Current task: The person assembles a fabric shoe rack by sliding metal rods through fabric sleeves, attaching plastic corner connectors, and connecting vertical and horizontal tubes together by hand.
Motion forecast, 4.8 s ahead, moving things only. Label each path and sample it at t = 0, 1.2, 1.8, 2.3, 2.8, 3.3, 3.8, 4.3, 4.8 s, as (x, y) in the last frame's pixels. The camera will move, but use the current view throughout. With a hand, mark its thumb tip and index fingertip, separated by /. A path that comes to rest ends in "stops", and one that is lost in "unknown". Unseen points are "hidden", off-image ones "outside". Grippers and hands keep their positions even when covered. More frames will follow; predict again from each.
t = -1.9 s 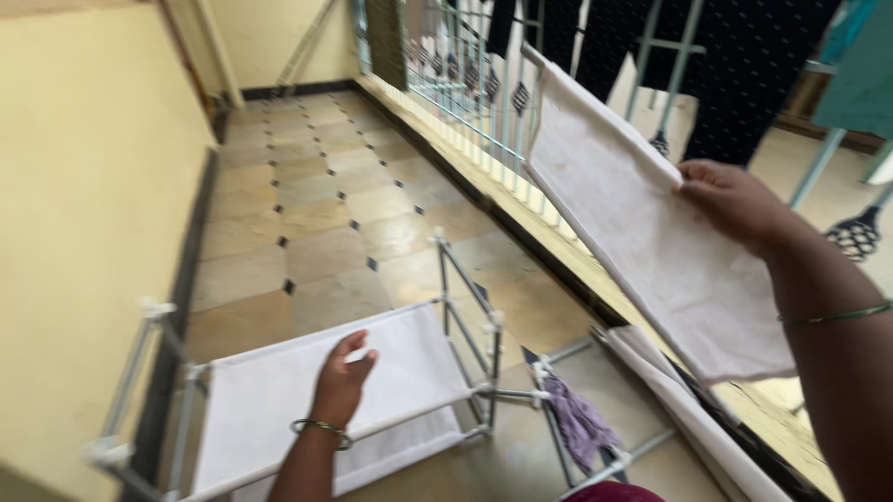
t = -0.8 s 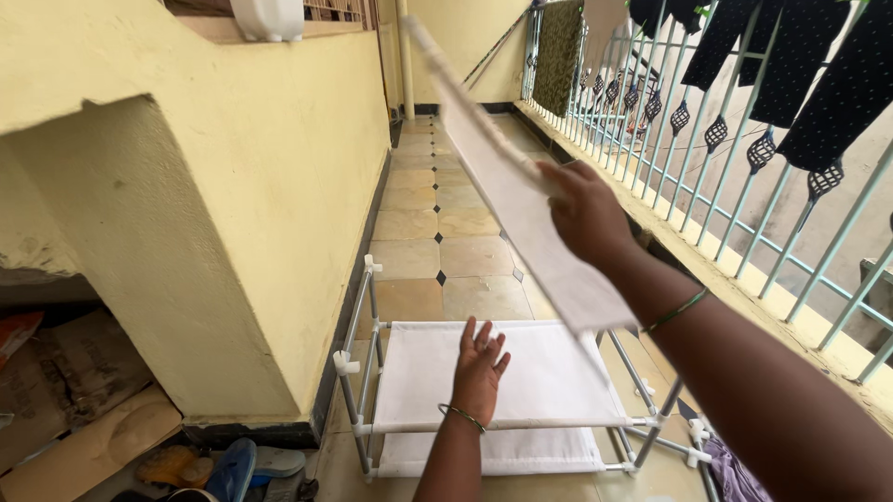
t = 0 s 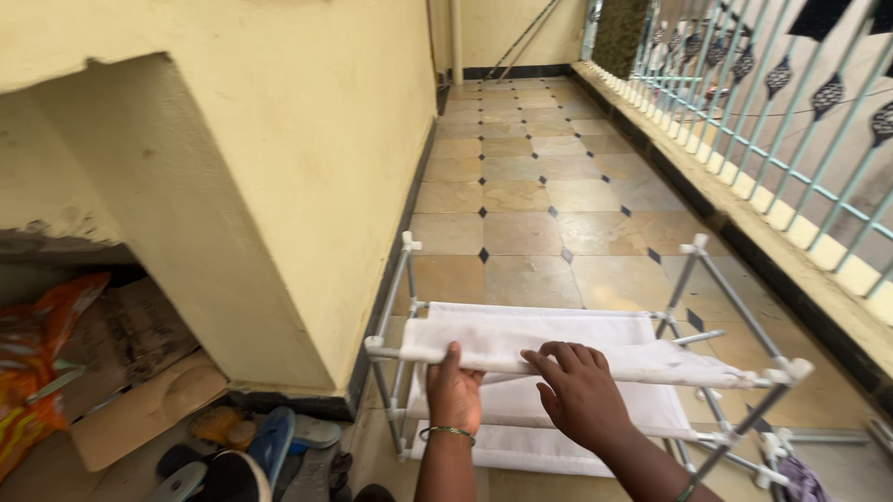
white fabric shelf panel with rods: (551, 351) (532, 306) (567, 330) (571, 345) (573, 348) (573, 349) (573, 351) (572, 361) (570, 367)
left hand: (452, 343)/(453, 328) (387, 354)/(403, 341) stops
right hand: (546, 383)/(528, 351) (482, 272)/(436, 271) (495, 336)/(455, 323) (495, 350)/(458, 333) (494, 360)/(457, 343) (494, 361)/(460, 347) (490, 358)/(454, 340) (466, 361)/(448, 338) (451, 354)/(445, 342)

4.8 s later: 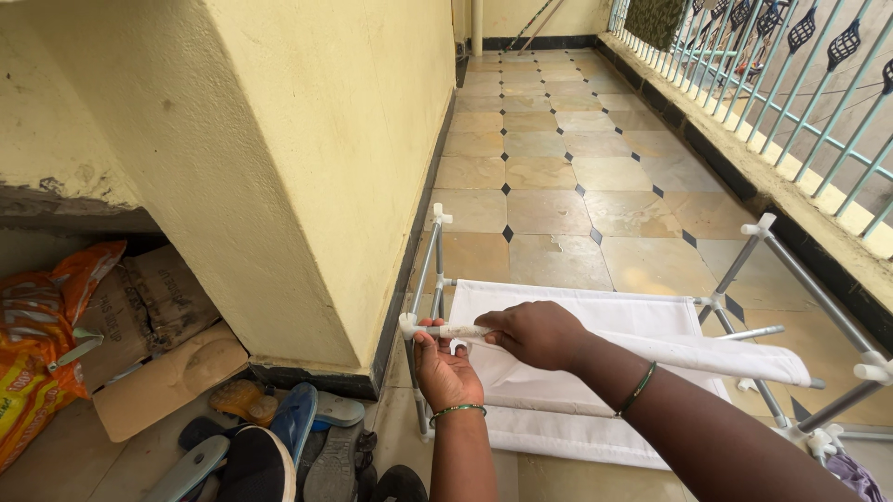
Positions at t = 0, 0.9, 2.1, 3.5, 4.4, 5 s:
white fabric shelf panel with rods: (621, 356) (621, 357) (617, 360) (597, 375) (606, 383) (598, 370)
metal tube shoe rack with fabric shelves: (579, 383) (585, 373) (608, 342) (625, 357) (610, 353) (574, 352)
left hand: (414, 331)/(425, 322) (418, 329)/(425, 319) (759, 380)/(736, 362) (628, 359)/(595, 347) (587, 346)/(550, 343) (384, 314)/(388, 303)
right hand: (486, 337)/(478, 324) (511, 333)/(516, 325) (854, 364)/(824, 342) (760, 389)/(748, 364) (710, 382)/(695, 343) (552, 346)/(530, 328)

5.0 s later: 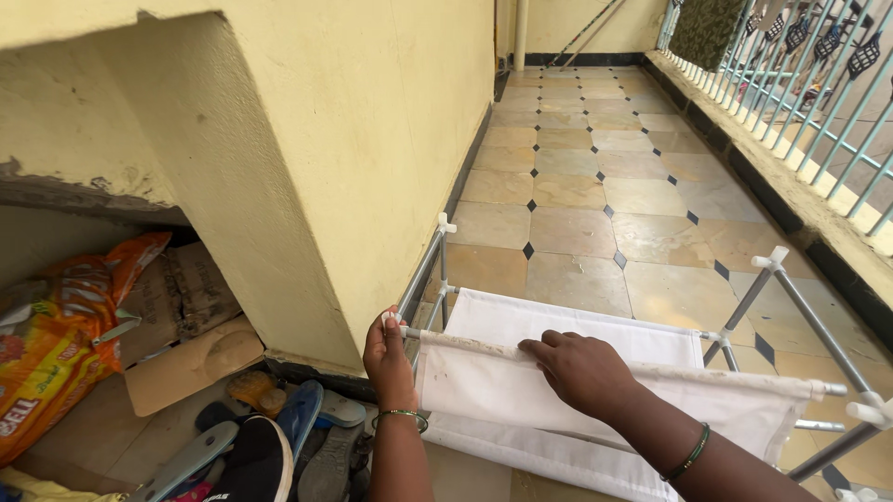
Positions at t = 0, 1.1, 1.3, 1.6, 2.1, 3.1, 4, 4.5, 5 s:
white fabric shelf panel with rods: (593, 397) (574, 387) (601, 384) (604, 384) (607, 384) (600, 383) (610, 381) stops
metal tube shoe rack with fabric shelves: (572, 376) (586, 361) (591, 364) (614, 359) (608, 352) (618, 355) (609, 351) stops
left hand: (387, 320)/(393, 309) (677, 352)/(693, 333) (848, 376)/(848, 343) (846, 379)/(856, 363) (844, 382)/(850, 371) (842, 384)/(843, 370) (820, 478)/(804, 461) (819, 476)/(805, 464) (816, 470)/(807, 456)
right hand: (548, 368)/(529, 347) outside (869, 410)/(857, 383) (835, 410)/(842, 374) (887, 406)/(882, 382) (881, 411)/(872, 387) (877, 415)/(871, 391) (879, 415)/(871, 391) (857, 425)/(851, 405)

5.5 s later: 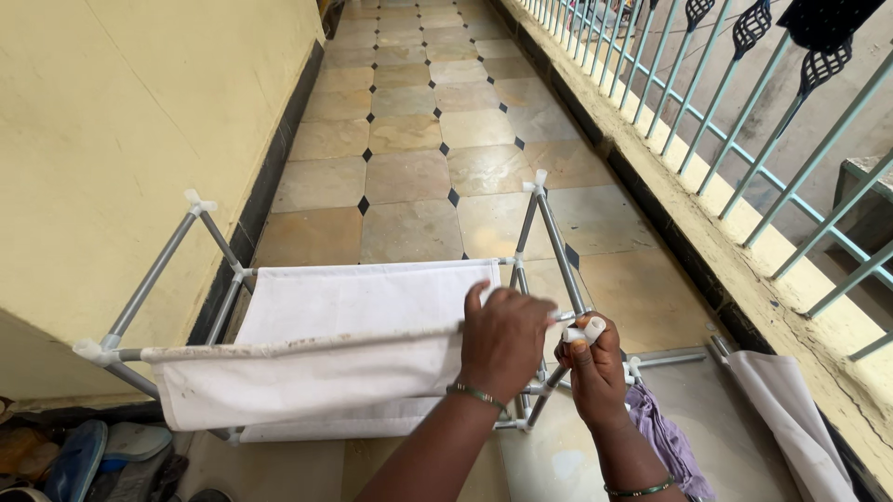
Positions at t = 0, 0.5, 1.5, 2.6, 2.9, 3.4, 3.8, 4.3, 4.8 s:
left hand: (549, 315)/(553, 305) (551, 347)/(558, 335) (547, 342)/(556, 332) (549, 341)/(555, 319) (538, 350)/(528, 343) (535, 350)/(529, 347) (526, 346)/(530, 343) (526, 349)/(526, 338) (530, 355)/(527, 329)
right hand: (579, 340)/(578, 322) (578, 340)/(575, 319) (573, 340)/(569, 330) (568, 339)/(565, 330) (571, 339)/(563, 328) (565, 337)/(559, 324) (557, 339)/(553, 341) (580, 344)/(560, 306) (560, 358)/(570, 305)

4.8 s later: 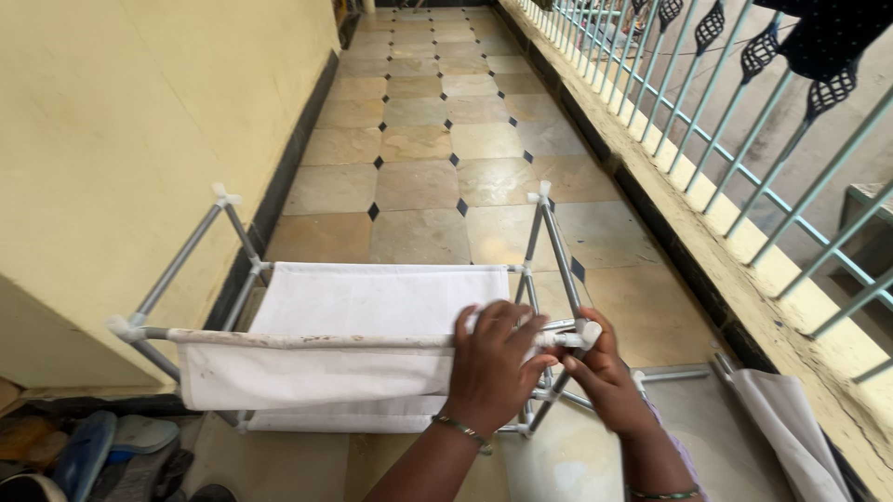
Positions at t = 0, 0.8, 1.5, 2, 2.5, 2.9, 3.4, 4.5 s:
white fabric shelf panel with rods: (356, 370) (390, 364) (381, 309) (347, 298) (312, 266) (333, 270) (377, 267) (417, 255)
metal tube shoe rack with fabric shelves: (384, 323) (380, 328) (419, 285) (408, 287) (387, 276) (401, 296) (446, 316) (450, 342)
left hand: (543, 355)/(541, 330) (148, 355)/(167, 338) (448, 393)/(401, 360) (460, 412)/(417, 397) (376, 409)/(353, 377) (326, 411)/(316, 391) (324, 374)/(309, 355) (193, 349)/(191, 342)
right hand: (570, 363)/(581, 312) (619, 335)/(583, 302) (515, 345)/(518, 323) (584, 324)/(580, 310) (523, 353)/(522, 335) (453, 416)/(443, 397) (395, 459)/(389, 447) (438, 305)/(442, 311)

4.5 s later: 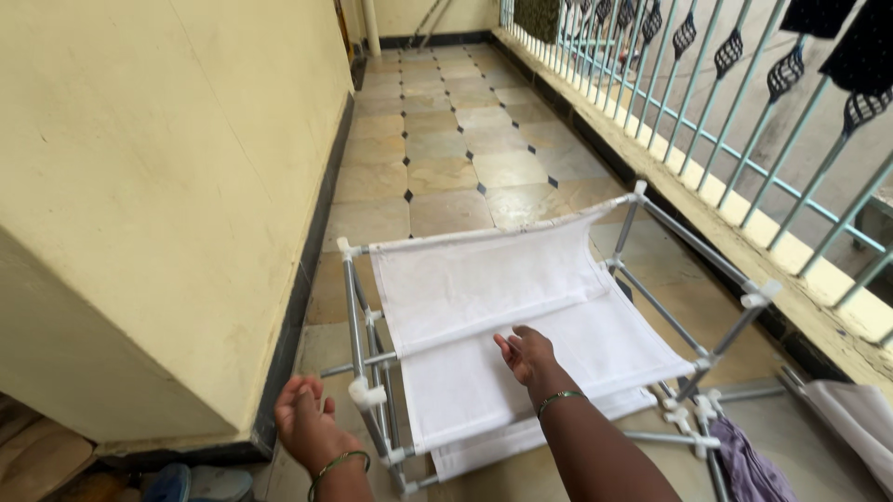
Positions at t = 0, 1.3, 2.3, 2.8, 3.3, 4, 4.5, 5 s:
white fabric shelf panel with rods: (488, 279) (504, 271) (507, 268) (510, 275) (499, 277) (517, 286) (526, 290) (527, 285)
metal tube shoe rack with fabric shelves: (537, 363) (537, 363) (537, 363) (533, 373) (527, 381) (541, 376) (544, 379) (549, 376)
left hand: (303, 389)/(298, 382) (473, 413)/(419, 349) (452, 378)/(439, 365) (432, 363)/(405, 356) (403, 382)/(415, 371) (394, 386)/(394, 368) (404, 386)/(395, 376) (425, 381)/(406, 375)
right hand: (516, 328)/(517, 334) (598, 256)/(591, 253) (576, 278)/(565, 279) (577, 285)/(569, 286) (580, 280)/(569, 281) (711, 254)/(762, 242) (732, 271)/(756, 262) (712, 284)/(751, 272)

